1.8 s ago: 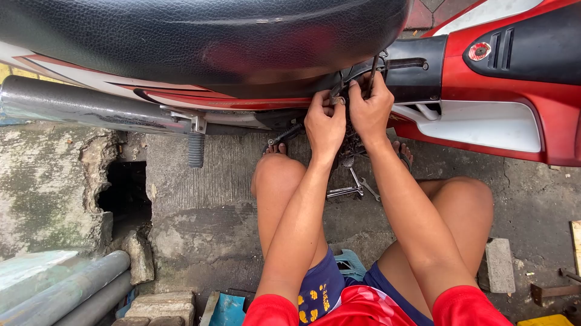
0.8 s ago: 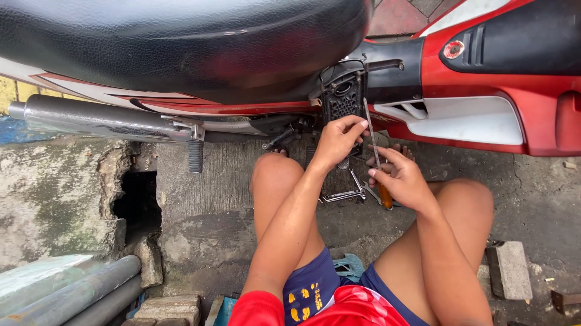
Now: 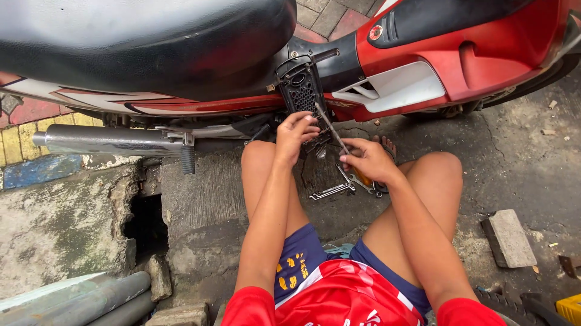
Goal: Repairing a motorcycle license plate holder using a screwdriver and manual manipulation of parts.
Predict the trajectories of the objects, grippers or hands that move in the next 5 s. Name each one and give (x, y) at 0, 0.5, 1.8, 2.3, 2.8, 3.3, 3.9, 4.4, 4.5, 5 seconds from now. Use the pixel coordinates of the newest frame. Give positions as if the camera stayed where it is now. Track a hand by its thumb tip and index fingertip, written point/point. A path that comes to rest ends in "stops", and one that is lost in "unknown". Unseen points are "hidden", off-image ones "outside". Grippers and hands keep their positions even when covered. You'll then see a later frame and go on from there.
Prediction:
screwdriver with amber handle: (346, 150) (377, 124) (351, 71) (332, 80) (336, 71) (324, 59) (320, 58) (318, 59) (318, 59) (318, 64)
left hand: (310, 117)/(311, 113) (230, 143)/(232, 137) (269, 74)/(262, 62) (282, 98)/(278, 75) (285, 92)/(283, 76) stops
right hand: (343, 159)/(339, 141) (373, 131)/(376, 114) (366, 96)/(356, 61) (348, 98)/(337, 81) (348, 81)/(352, 65) (334, 68)/(343, 61) (330, 63)/(337, 62) (329, 64)/(335, 63) (328, 66)/(332, 66) (335, 68)/(336, 75)

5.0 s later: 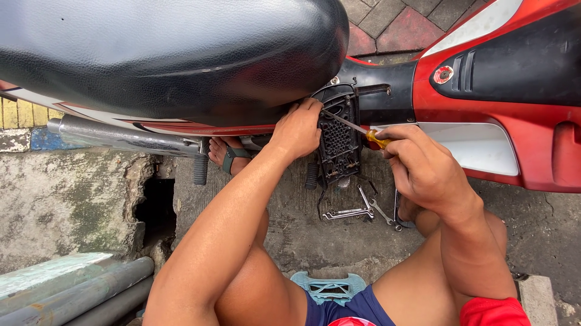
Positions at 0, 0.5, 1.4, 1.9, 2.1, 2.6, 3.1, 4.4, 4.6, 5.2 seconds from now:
screwdriver with amber handle: (369, 134) (370, 134) (368, 136) (367, 132) (363, 138) (366, 138) (373, 134) (414, 192) (360, 221) (365, 224)
left hand: (319, 131)/(321, 106) (315, 130)/(320, 109) (314, 130)/(321, 110) (317, 131)/(320, 107) (317, 130)/(320, 106) (317, 131)/(320, 106) (313, 130)/(320, 108) (314, 135)/(315, 103) (311, 143)/(310, 114) (269, 137)/(269, 118)
right hand: (390, 143)/(389, 155) (403, 149)/(394, 155) (384, 153)/(382, 144) (368, 149)/(386, 123) (372, 151)/(370, 133) (367, 156)/(384, 120) (379, 143)/(398, 119) (417, 179)/(415, 177) (354, 230)/(359, 227) (361, 224)/(368, 225)

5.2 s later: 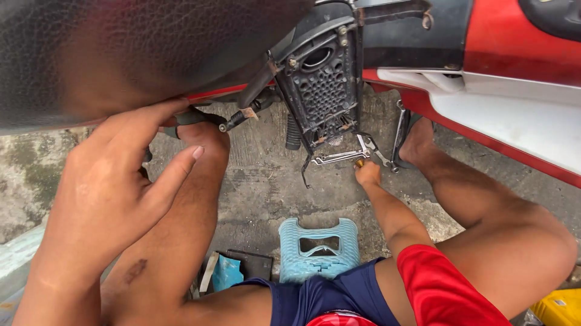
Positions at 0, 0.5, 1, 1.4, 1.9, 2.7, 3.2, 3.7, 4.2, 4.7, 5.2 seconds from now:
screwdriver with amber handle: (360, 165) (353, 155) (354, 155) (352, 148) (359, 216) (340, 192) (335, 187) (347, 170) (360, 97) (329, 86) (330, 87)
left hand: (191, 150)/(185, 105) (196, 137)/(185, 112) (197, 138)/(190, 104) (260, 145)/(258, 127) (284, 159)/(282, 107) (287, 148)/(290, 103) (278, 130)/(293, 76) (275, 126)/(293, 72) (273, 129)/(284, 74) (276, 134)/(282, 81) (278, 138)/(282, 79)
right hand: (355, 166)/(362, 165) (351, 163)/(354, 164) (351, 160)/(356, 162) (353, 154)/(354, 152) (348, 228)/(344, 219) (331, 202)/(329, 193) (326, 196)/(323, 187) (331, 179)/(326, 169) (327, 97)/(327, 84) (308, 80)/(306, 71) (307, 78)/(304, 71)

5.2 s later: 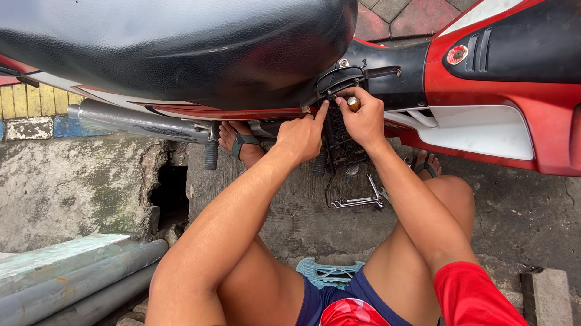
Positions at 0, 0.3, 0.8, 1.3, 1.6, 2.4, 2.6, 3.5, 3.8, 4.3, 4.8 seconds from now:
screwdriver with amber handle: (353, 103) (350, 106) (346, 104) (340, 109) (337, 111) (338, 110) (336, 111) (371, 99) (407, 130) (420, 163) (385, 149)
left hand: (318, 139)/(324, 102) (318, 139)/(323, 103) (318, 140)/(323, 103) (319, 140)/(323, 102) (318, 140)/(322, 102) (317, 139)/(322, 102) (317, 140)/(322, 102) (318, 139)/(322, 101) (320, 139)/(324, 105) (307, 139)/(316, 127) (311, 143)/(309, 121)
right hand: (340, 98)/(339, 94) (337, 100)/(336, 97) (333, 99)/(334, 97) (331, 99)/(336, 100) (331, 98)/(337, 103) (329, 101)/(334, 99) (331, 102)/(335, 102) (365, 98)/(372, 93) (395, 127)/(403, 122) (457, 169)/(472, 164) (409, 168)/(423, 160)

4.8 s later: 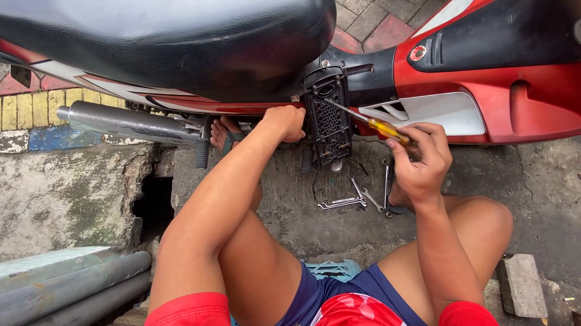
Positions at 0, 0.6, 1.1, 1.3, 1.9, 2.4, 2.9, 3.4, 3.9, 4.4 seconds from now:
screwdriver with amber handle: (370, 121) (362, 115) (360, 115) (361, 115) (352, 121) (343, 128) (344, 124) (351, 106) (346, 113) (356, 117)
left hand: (302, 134)/(299, 115) (305, 139)/(302, 120) (306, 140)/(304, 120) (306, 140)/(304, 120) (306, 139)/(304, 120) (307, 138)/(304, 120) (306, 138)/(304, 119) (310, 135)/(308, 117) (316, 134)/(314, 120) (356, 130)/(359, 115)
right hand: (391, 136)/(402, 127) (383, 129)/(391, 122) (381, 129)/(390, 123) (383, 130)/(390, 123) (371, 141)/(372, 140) (358, 150)/(355, 155) (359, 145)/(363, 139) (359, 110)/(373, 87) (348, 124)/(362, 107) (358, 127)/(369, 107)

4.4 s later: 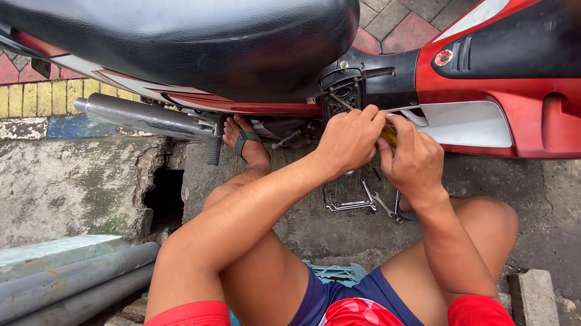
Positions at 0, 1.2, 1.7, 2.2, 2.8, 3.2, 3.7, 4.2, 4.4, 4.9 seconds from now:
left hand: (374, 138)/(377, 122) (378, 130)/(381, 118) (376, 131)/(378, 124) (365, 153)/(374, 107) (375, 135)/(371, 121) (375, 137)/(372, 126) (380, 133)/(375, 125) (383, 135)/(375, 111) (378, 132)/(375, 122) (381, 135)/(377, 114)
right hand: (376, 136)/(389, 115) (391, 140)/(403, 127) (380, 148)/(399, 124) (384, 142)/(416, 152) (385, 143)/(402, 137) (376, 147)/(403, 128) (386, 138)/(412, 151) (387, 135)/(411, 141) (386, 138)/(413, 150) (386, 134)/(413, 146)

